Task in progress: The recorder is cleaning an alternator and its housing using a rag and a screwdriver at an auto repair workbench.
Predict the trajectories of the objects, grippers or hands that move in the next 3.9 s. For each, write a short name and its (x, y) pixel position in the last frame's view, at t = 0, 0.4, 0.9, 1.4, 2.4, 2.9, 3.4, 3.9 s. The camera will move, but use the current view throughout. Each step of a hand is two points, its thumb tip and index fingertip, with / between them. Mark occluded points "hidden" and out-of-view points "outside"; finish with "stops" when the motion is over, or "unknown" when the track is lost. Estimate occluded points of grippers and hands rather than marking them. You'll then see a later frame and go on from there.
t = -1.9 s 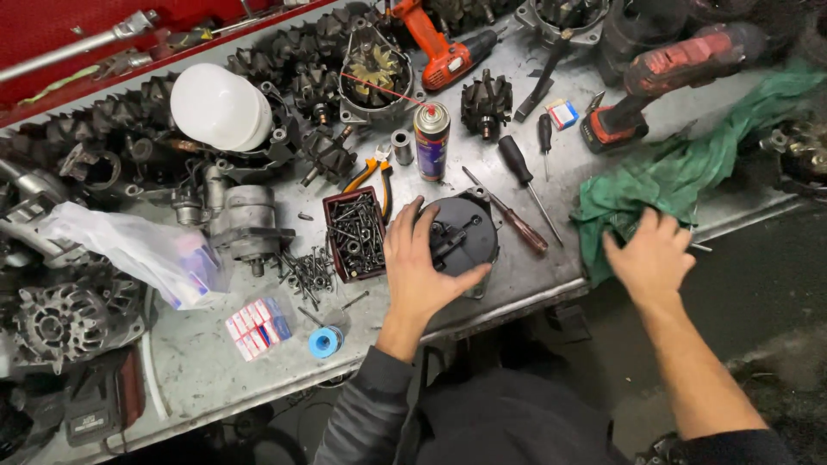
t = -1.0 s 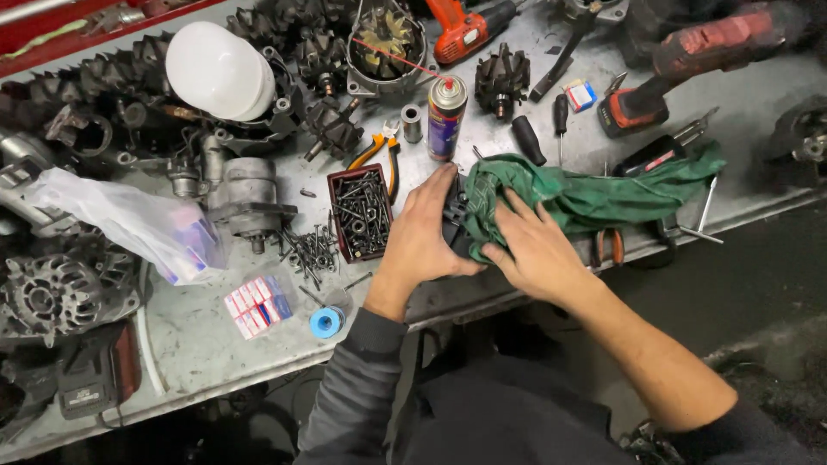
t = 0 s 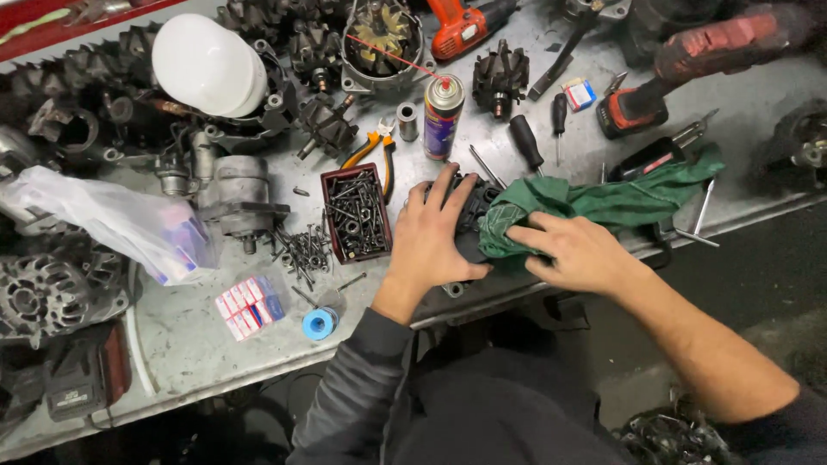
alternator with black plastic cover: (470, 222) (474, 228) (477, 227) (479, 241) (460, 230) (459, 233) (458, 234) (452, 230)
green rag: (588, 204) (614, 218) (593, 208) (579, 228) (570, 229) (580, 234) (577, 244) (571, 231)
left hand: (486, 272)/(475, 173) (471, 281)/(483, 176) (485, 279)/(471, 172) (464, 290)/(490, 183) (520, 245)/(501, 234) (502, 250)/(494, 245) (510, 256)/(498, 246) (491, 244)/(480, 245)
right hand: (534, 258)/(506, 233) (591, 270)/(584, 247) (550, 206)/(559, 158) (539, 231)/(509, 217) (515, 226)/(502, 199) (520, 228)/(517, 211) (524, 231)/(523, 213) (502, 203)/(502, 183)

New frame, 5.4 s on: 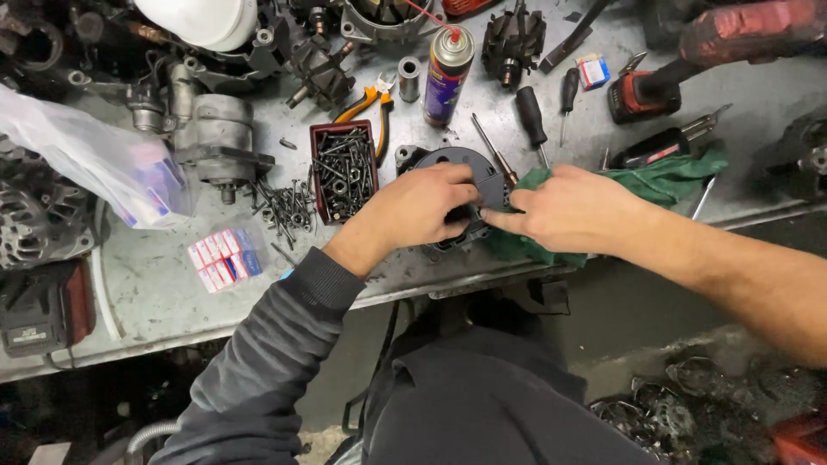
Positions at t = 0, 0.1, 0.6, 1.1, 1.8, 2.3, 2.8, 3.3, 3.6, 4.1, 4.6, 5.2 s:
left hand: (465, 224)/(470, 202) (465, 224)/(470, 202) (463, 226)/(470, 199) (457, 226)/(468, 204) (461, 224)/(468, 205) (467, 259)/(470, 165) (479, 244)/(479, 217) (477, 243)/(479, 216) (474, 242)/(483, 220) (444, 236)/(456, 213) (454, 241)/(449, 216) (457, 243)/(450, 220)
right hand: (533, 224)/(492, 214) (533, 224)/(492, 214) (529, 221)/(492, 215) (529, 224)/(481, 222) (545, 242)/(487, 213) (530, 226)/(509, 214) (498, 232)/(489, 210) (521, 248)/(500, 226) (510, 241)/(503, 232) (515, 245)/(498, 230) (481, 245)/(465, 199) (510, 255)/(467, 220)

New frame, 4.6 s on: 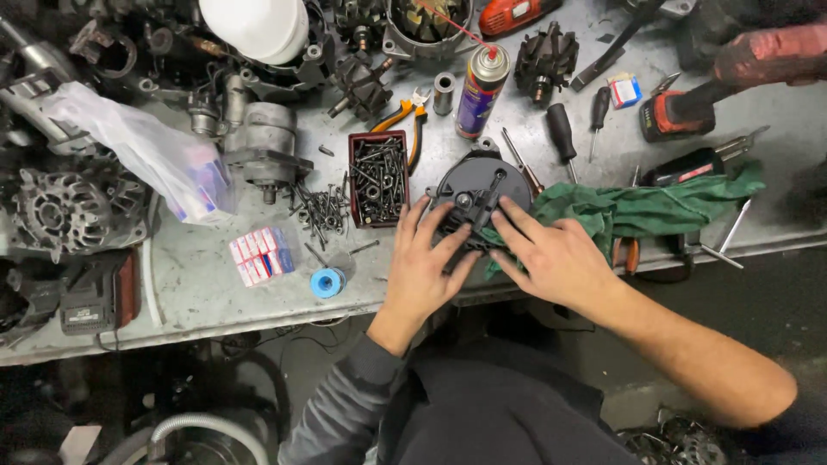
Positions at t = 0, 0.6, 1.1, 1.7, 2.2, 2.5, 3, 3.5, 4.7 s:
green rag: (620, 209) (621, 214) (619, 211) (615, 210) (624, 203) (620, 207) (625, 207) (597, 222) (604, 215)
left hand: (475, 250)/(471, 225) (479, 252)/(473, 229) (484, 250)/(478, 221) (497, 263)/(472, 163) (500, 259)/(474, 161) (498, 258)/(474, 164) (505, 250)/(467, 182) (510, 252)/(462, 188) (502, 248)/(463, 200)
right hand: (502, 255)/(488, 210) (530, 266)/(489, 230) (536, 273)/(513, 223) (535, 262)/(519, 245) (507, 238)/(495, 225) (525, 254)/(501, 222) (563, 250)/(550, 214) (533, 282)/(523, 244) (526, 224)/(522, 216)

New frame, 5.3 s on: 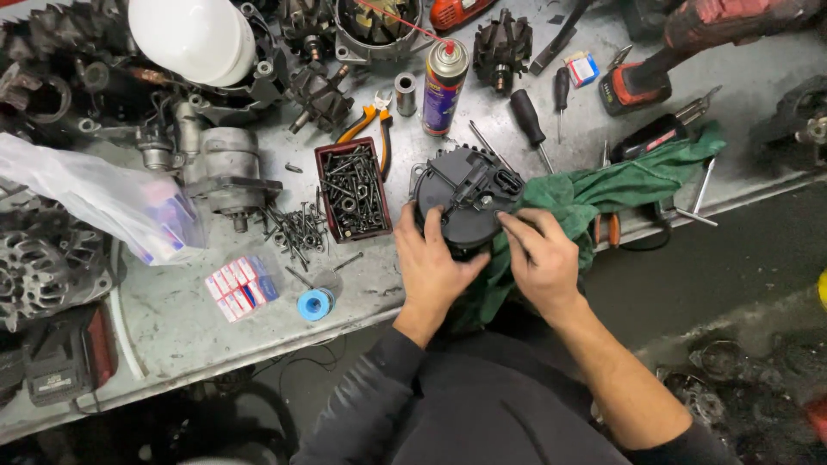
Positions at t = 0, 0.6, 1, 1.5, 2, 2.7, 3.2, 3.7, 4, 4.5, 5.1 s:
alternator with black plastic cover: (467, 199) (466, 198) (465, 198) (464, 197) (467, 201) (477, 212) (477, 212) (447, 208) (450, 202) (470, 202) (464, 199)
green rag: (575, 200) (574, 201) (578, 201) (576, 201) (579, 211) (607, 262) (659, 253) (506, 192) (509, 210) (593, 177) (543, 187)
left hand: (485, 256)/(441, 208) (489, 250)/(441, 207) (490, 249)/(440, 206) (484, 245)/(437, 204) (483, 252)/(436, 206) (550, 305)/(578, 284) (525, 314)/(522, 300) (452, 246)/(440, 233) (451, 257)/(405, 190) (462, 272)/(443, 161) (471, 262)/(450, 163)
right hand: (508, 224)/(498, 213) (505, 237)/(499, 212) (510, 248)/(502, 214) (513, 253)/(495, 217) (523, 264)/(508, 220) (618, 355)/(633, 279) (686, 283)/(727, 256) (444, 242)/(422, 189) (530, 275)/(488, 233) (614, 161)/(642, 124) (572, 176)/(555, 127)

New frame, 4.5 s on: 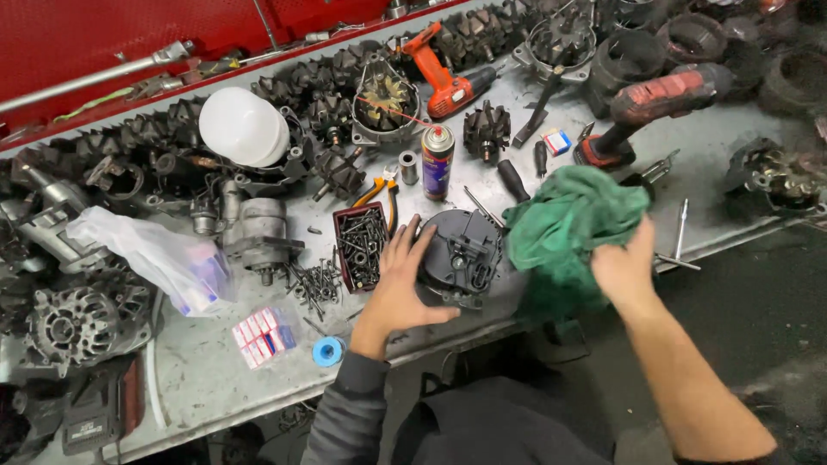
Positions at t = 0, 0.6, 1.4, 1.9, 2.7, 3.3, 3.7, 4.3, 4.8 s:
alternator with black plastic cover: (459, 256) (455, 256) (451, 255) (454, 260) (465, 254) (475, 243) stops
green rag: (569, 232) (533, 247) (505, 243) (624, 235) (780, 110) (700, 146) stops
left hand: (457, 318)/(435, 223) (466, 310)/(442, 225) (456, 311)/(448, 222) (446, 312)/(424, 237) (488, 252)/(471, 243) (498, 95)/(486, 93) (380, 176)/(387, 179) (312, 254)/(328, 249) (368, 237)/(365, 236)
right hand: (574, 217)/(594, 187) (551, 232)/(531, 193) (524, 267)/(486, 230) (723, 241)/(720, 220) outside (693, 421)/(686, 404) outside/(778, 414) (758, 440)/(730, 442) (618, 435)/(600, 424)

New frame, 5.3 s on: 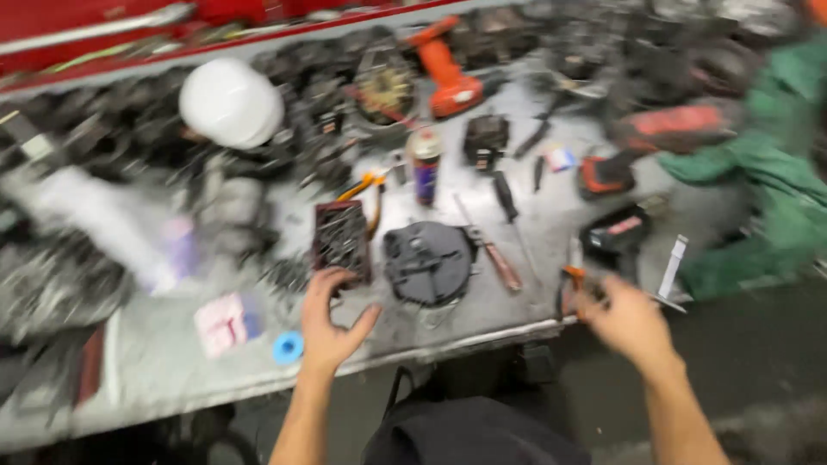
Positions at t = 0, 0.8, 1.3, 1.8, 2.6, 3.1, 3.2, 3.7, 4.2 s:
alternator with black plastic cover: (429, 265) (407, 281) (404, 287) (403, 291) (407, 288) stops
green rag: (769, 194) (793, 187) (647, 251) (472, 328) (471, 339) (467, 318) (468, 340) (471, 316) (467, 305)
left hand: (377, 309)/(359, 278) (440, 306)/(418, 253) (442, 314)/(426, 260) (445, 310)/(419, 258) (444, 316)/(424, 258) (447, 315)/(426, 259) (447, 315)/(426, 258) (441, 310)/(427, 259) (443, 300)/(424, 255)
right hand: (586, 307)/(600, 295) outside unknown

